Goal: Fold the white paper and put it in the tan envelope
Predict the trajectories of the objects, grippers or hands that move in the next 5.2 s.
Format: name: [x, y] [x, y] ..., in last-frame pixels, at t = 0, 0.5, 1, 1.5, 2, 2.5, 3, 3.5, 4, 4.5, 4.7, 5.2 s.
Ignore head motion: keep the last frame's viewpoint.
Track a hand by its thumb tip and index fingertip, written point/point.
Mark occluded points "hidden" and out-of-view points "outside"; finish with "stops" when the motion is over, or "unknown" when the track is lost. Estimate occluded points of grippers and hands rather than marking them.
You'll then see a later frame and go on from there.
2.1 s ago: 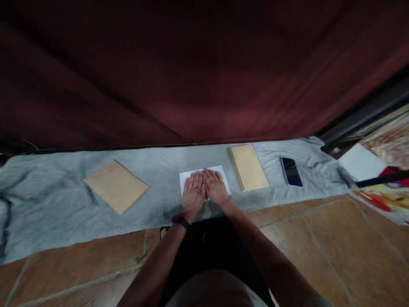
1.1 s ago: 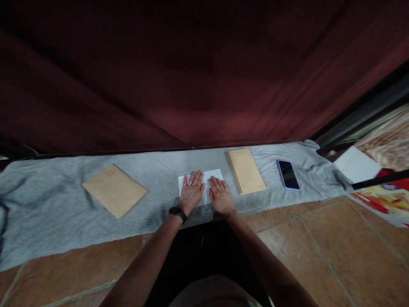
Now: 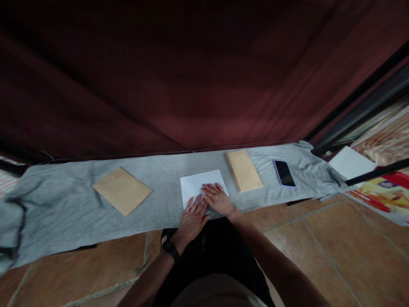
left hand: [209, 215]/[209, 203] [209, 217]/[210, 202] [211, 195]/[209, 183] [194, 189]/[188, 179] [198, 189]/[195, 179] [188, 193]/[181, 183] [204, 199]/[203, 187] [203, 193]/[202, 183] [203, 187]/[201, 177] [194, 189]/[189, 179] [191, 189]/[186, 180] [206, 190]/[203, 179]
right hand: [206, 197]/[201, 190] [206, 183]/[204, 174] [212, 184]/[213, 174] [211, 183]/[214, 172] [206, 185]/[207, 175] [215, 184]/[219, 174] [209, 194]/[208, 184] [212, 188]/[212, 178] [209, 185]/[208, 176] [215, 184]/[218, 174] [218, 188]/[222, 177] [220, 191]/[223, 180]

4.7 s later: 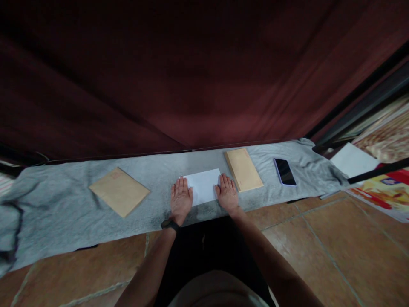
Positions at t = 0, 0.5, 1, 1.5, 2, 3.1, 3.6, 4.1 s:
left hand: [190, 189]/[185, 179] [205, 189]/[202, 178] [200, 190]/[199, 180] [192, 191]/[183, 181] [215, 202]/[213, 188] [208, 207]/[206, 192] [199, 206]/[193, 192] [194, 206]/[186, 192]
right hand: [218, 187]/[221, 177] [219, 190]/[223, 179] [205, 187]/[204, 178] [217, 185]/[220, 175] [220, 190]/[222, 179] [209, 186]/[208, 176] [215, 183]/[218, 173] [220, 188]/[225, 183]

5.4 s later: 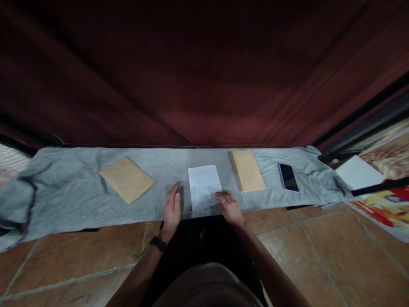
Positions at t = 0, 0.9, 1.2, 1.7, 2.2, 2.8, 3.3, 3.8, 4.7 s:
left hand: [178, 196]/[179, 186] [209, 179]/[211, 170] [202, 177]/[203, 168] [204, 186]/[206, 177] [215, 181]/[216, 174] [216, 179]/[220, 171] [197, 174]/[197, 163] [207, 192]/[207, 178] [198, 195]/[192, 182]
right hand: [221, 203]/[213, 199] [217, 209]/[210, 199] [218, 209]/[210, 199] [215, 203]/[206, 194] [212, 203]/[207, 191] [214, 202]/[207, 196] [214, 203]/[208, 196] [204, 186]/[205, 176] [206, 184]/[207, 173]

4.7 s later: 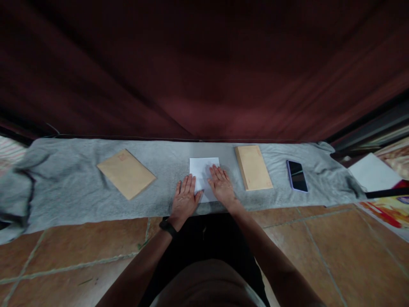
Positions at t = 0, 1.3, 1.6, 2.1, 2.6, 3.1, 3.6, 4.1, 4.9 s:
left hand: [200, 192]/[195, 178] [200, 190]/[194, 178] [214, 177]/[209, 165] [202, 174]/[194, 163] [212, 198]/[211, 184] [211, 199]/[212, 186] [205, 203]/[203, 188] [198, 206]/[196, 192] [192, 202]/[203, 192]
right hand: [209, 180]/[210, 169] [213, 182]/[215, 170] [214, 182]/[215, 171] [212, 182]/[214, 170] [213, 182]/[215, 170] [216, 193]/[215, 182] [221, 195]/[221, 183] [224, 197]/[222, 186] [224, 195]/[222, 187]

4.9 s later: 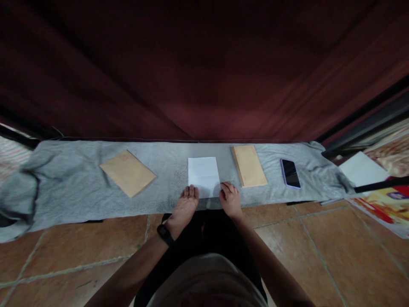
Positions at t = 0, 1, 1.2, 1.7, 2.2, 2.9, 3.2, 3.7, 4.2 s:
white folded paper: [204, 177] [188, 167] [195, 179] [199, 176] stops
left hand: [190, 200]/[201, 190] [188, 181]/[191, 181] [197, 195]/[199, 194] [215, 202]/[216, 202] [202, 188]/[206, 182] [200, 171]/[199, 162] [207, 171]/[209, 162] [203, 169]/[203, 159] [202, 188]/[205, 177]
right hand: [222, 192]/[219, 185] [219, 176]/[214, 176] [211, 182]/[207, 183] [213, 179]/[210, 171] [218, 178]/[215, 171] [208, 182]/[210, 171] [209, 184]/[211, 173] stops

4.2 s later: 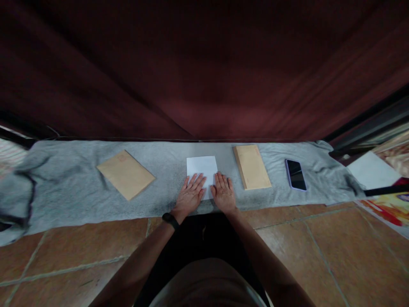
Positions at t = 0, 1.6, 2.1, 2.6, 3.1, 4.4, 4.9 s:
white folded paper: [203, 177] [203, 177] [208, 169] [205, 180] stops
left hand: [203, 190]/[206, 179] [198, 172]/[194, 171] [191, 173]/[195, 171] [191, 196]/[193, 192] [190, 188]/[191, 191] stops
right hand: [213, 187]/[216, 175] [216, 170]/[217, 173] [222, 171]/[221, 167] [222, 189]/[219, 188] [221, 182]/[220, 179] [221, 184]/[220, 177] [221, 184]/[222, 177]

